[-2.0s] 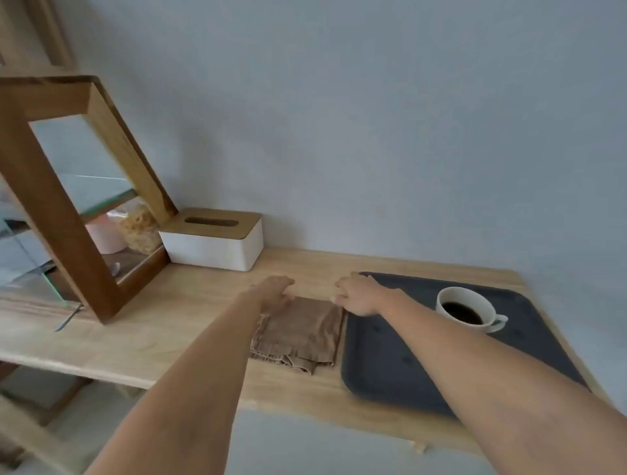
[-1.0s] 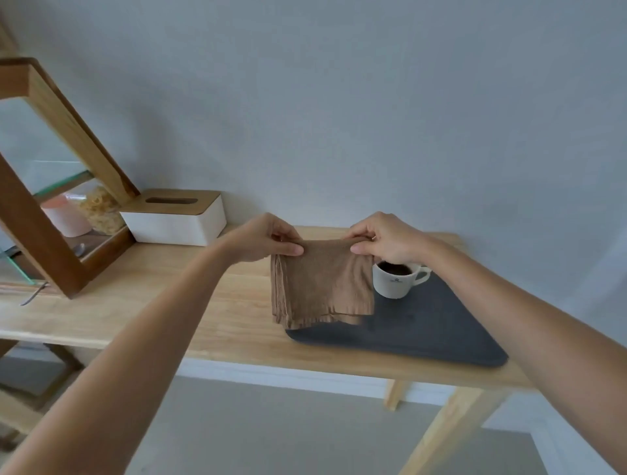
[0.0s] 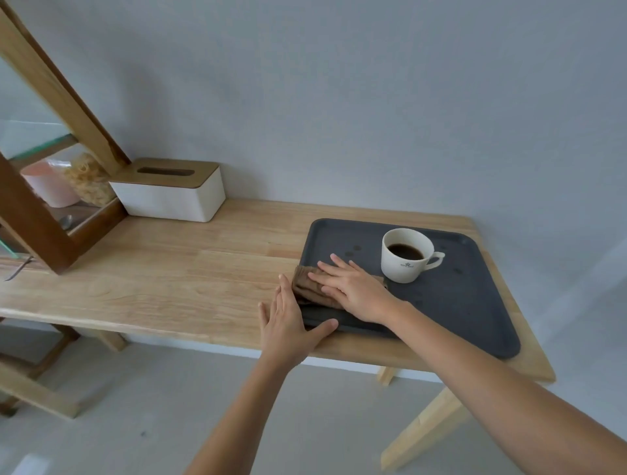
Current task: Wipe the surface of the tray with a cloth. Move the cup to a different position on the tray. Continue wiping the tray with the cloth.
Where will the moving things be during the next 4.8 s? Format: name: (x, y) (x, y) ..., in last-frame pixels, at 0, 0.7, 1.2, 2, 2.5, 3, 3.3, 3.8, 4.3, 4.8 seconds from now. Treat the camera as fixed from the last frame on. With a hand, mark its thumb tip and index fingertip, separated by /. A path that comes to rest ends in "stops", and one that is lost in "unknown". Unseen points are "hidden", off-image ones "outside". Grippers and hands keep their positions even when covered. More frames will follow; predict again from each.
brown folded cloth: (325, 289) (331, 239) (340, 292) (437, 310) (445, 316) (445, 316) (445, 316) (445, 316) (435, 317) (393, 276)
white coffee cup: (407, 256) (407, 256) (407, 256) (407, 256) (407, 256) (397, 250) (355, 228) (335, 222) stops
left hand: (336, 316)/(277, 272) (334, 314)/(286, 274) (333, 316)/(289, 278) (333, 317)/(291, 280) (372, 283)/(350, 244) (398, 264)/(379, 235) (355, 241)/(340, 215) (336, 233)/(319, 211) (364, 294)/(315, 260) (372, 307)/(325, 265)
right hand: (325, 286)/(311, 270) (328, 235)/(328, 225) (346, 294)/(337, 275) (454, 311)/(439, 291) (452, 267)/(446, 249) (422, 258)/(418, 239) (383, 232)/(375, 218) (362, 223)/(353, 210) (433, 306)/(418, 279) (370, 257)/(368, 238)

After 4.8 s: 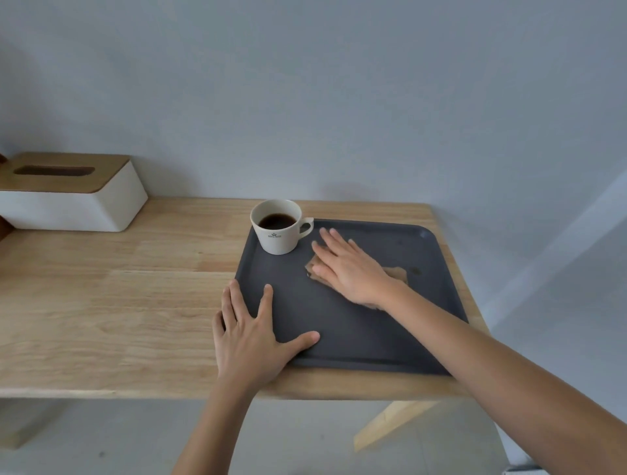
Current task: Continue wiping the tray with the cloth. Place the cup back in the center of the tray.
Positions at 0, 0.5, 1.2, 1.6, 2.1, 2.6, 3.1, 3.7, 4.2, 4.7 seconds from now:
brown folded cloth: (348, 278) (395, 259) (394, 296) (409, 267) (394, 309) (404, 309) (408, 306) (227, 273) (148, 314) (147, 320)
left hand: (316, 330)/(264, 279) (316, 326)/(263, 280) (317, 326)/(266, 281) (316, 324)/(263, 280) (316, 322)/(271, 277) (383, 322)/(394, 293) (405, 269)/(395, 267) (180, 236)/(183, 227) (102, 347)/(107, 326) (161, 302)/(161, 254)
right hand: (317, 264)/(316, 240) (380, 233)/(393, 217) (357, 275)/(375, 248) (381, 244)/(401, 226) (406, 342)/(408, 288) (443, 312)/(435, 318) (425, 323)/(437, 296) (259, 243)/(262, 224) (164, 342)/(171, 328) (233, 267)/(234, 252)

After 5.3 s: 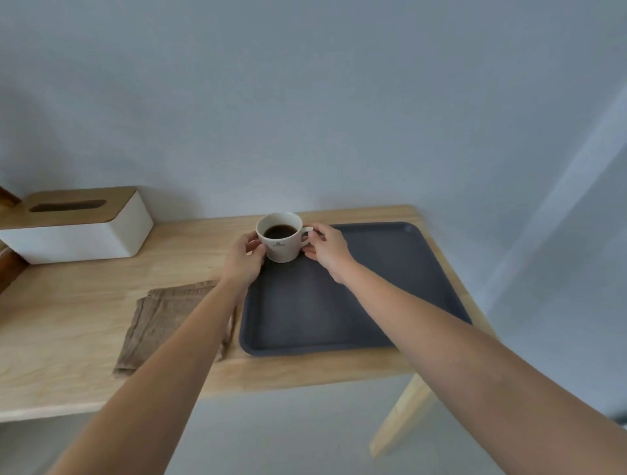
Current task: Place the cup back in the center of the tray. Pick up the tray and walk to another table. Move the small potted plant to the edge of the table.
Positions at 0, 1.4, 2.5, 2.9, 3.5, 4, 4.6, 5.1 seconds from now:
white coffee cup: (281, 237) (346, 259) outside outside outside outside outside outside
dark gray tray: (351, 287) (349, 287) (622, 377) outside outside outside outside outside
left hand: (263, 248)/(264, 237) (259, 276)/(256, 268) (491, 271)/(491, 276) outside outside outside outside outside
right hand: (312, 234)/(301, 231) (438, 273)/(430, 257) outside outside unknown

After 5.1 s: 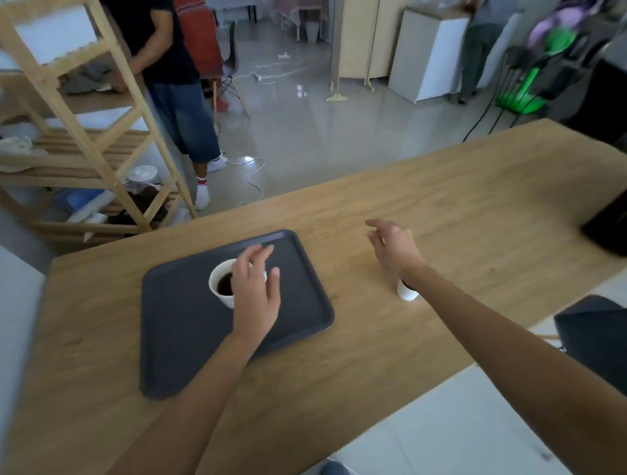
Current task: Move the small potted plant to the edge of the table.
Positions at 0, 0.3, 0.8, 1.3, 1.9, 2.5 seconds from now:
small succulent in white pot: (408, 289) (408, 289) (377, 239) (141, 228) (73, 266) (62, 271)
left hand: (274, 267)/(270, 248) (386, 286)/(388, 275) (363, 252)/(369, 239) (130, 242)/(135, 230) (64, 272)/(69, 268) (88, 313)/(77, 312)
right hand: (373, 233)/(369, 222) (451, 274)/(438, 271) (399, 254)/(384, 241) (169, 232)/(157, 228) (99, 274)/(94, 263) (164, 271)/(153, 268)

